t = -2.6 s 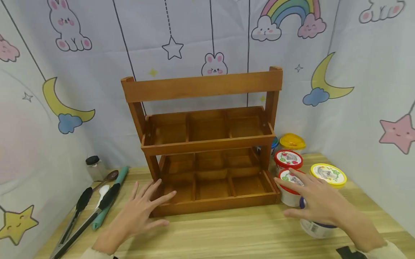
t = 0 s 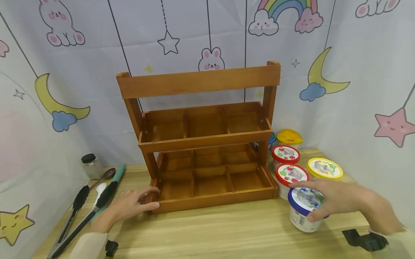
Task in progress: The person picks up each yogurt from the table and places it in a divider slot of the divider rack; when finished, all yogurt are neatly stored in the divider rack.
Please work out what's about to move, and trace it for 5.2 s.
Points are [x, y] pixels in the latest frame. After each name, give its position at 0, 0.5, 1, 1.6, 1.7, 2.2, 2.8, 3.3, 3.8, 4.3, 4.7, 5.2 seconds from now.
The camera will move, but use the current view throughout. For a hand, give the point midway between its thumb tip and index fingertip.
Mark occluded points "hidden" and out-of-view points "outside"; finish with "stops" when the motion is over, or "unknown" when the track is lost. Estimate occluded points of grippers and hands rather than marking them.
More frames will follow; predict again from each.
blue-lidded yogurt cup: [307, 208] [293, 201] [274, 192] [250, 185] [247, 184] [230, 179] [208, 180] [187, 179] [181, 177] [179, 177] [177, 181] [176, 182]
right hand: [295, 200] [281, 195] [262, 186] [241, 178] [239, 176] [221, 173] [201, 176] [180, 177] [174, 176] [172, 177] [171, 181] [171, 185]

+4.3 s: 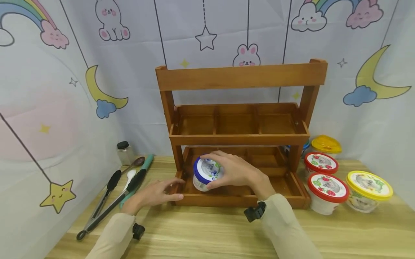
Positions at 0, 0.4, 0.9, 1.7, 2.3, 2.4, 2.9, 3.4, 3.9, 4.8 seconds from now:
blue-lidded yogurt cup: [207, 173] [205, 177] [203, 177] [202, 179] stops
right hand: [200, 172] [198, 176] [197, 179] [195, 180] [194, 180] [193, 180] [193, 181] [192, 181] [192, 181] [205, 185]

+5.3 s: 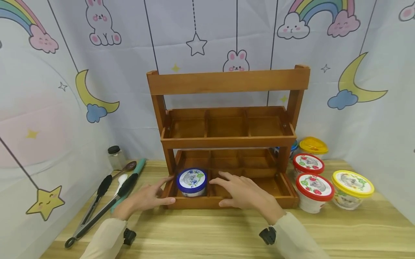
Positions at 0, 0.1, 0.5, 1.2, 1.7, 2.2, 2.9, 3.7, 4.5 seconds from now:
right hand: [211, 191] [215, 191] [230, 188] [257, 183] [271, 181] [287, 180] [300, 184] [301, 186] [299, 182]

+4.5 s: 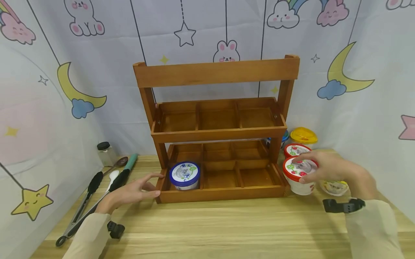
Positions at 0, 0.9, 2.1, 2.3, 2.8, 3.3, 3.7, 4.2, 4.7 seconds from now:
red-lidded yogurt cup: [301, 175] [296, 166] [266, 160] [261, 160] [249, 160] [239, 162] [232, 167] [230, 170] [228, 173]
right hand: [290, 172] [286, 164] [260, 160] [255, 161] [243, 164] [233, 168] [227, 172] [224, 175] [223, 176]

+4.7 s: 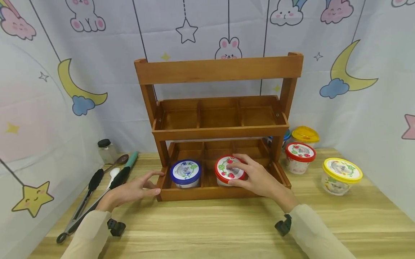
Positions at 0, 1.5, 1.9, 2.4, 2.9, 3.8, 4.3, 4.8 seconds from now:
right hand: [224, 174] [229, 176] [233, 174] [244, 166] [263, 156] [294, 149] [306, 151] [311, 156]

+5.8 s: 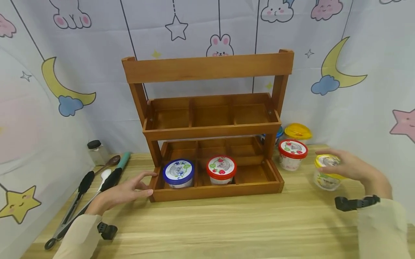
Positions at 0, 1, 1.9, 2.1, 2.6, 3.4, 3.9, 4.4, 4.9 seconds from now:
yellow-lidded yogurt cup: [329, 172] [328, 172] [321, 167] [319, 166] [309, 160] [296, 156] [286, 153] [275, 155] [268, 158]
right hand: [311, 161] [311, 164] [303, 160] [301, 161] [292, 159] [282, 159] [275, 160] [265, 161] [257, 160]

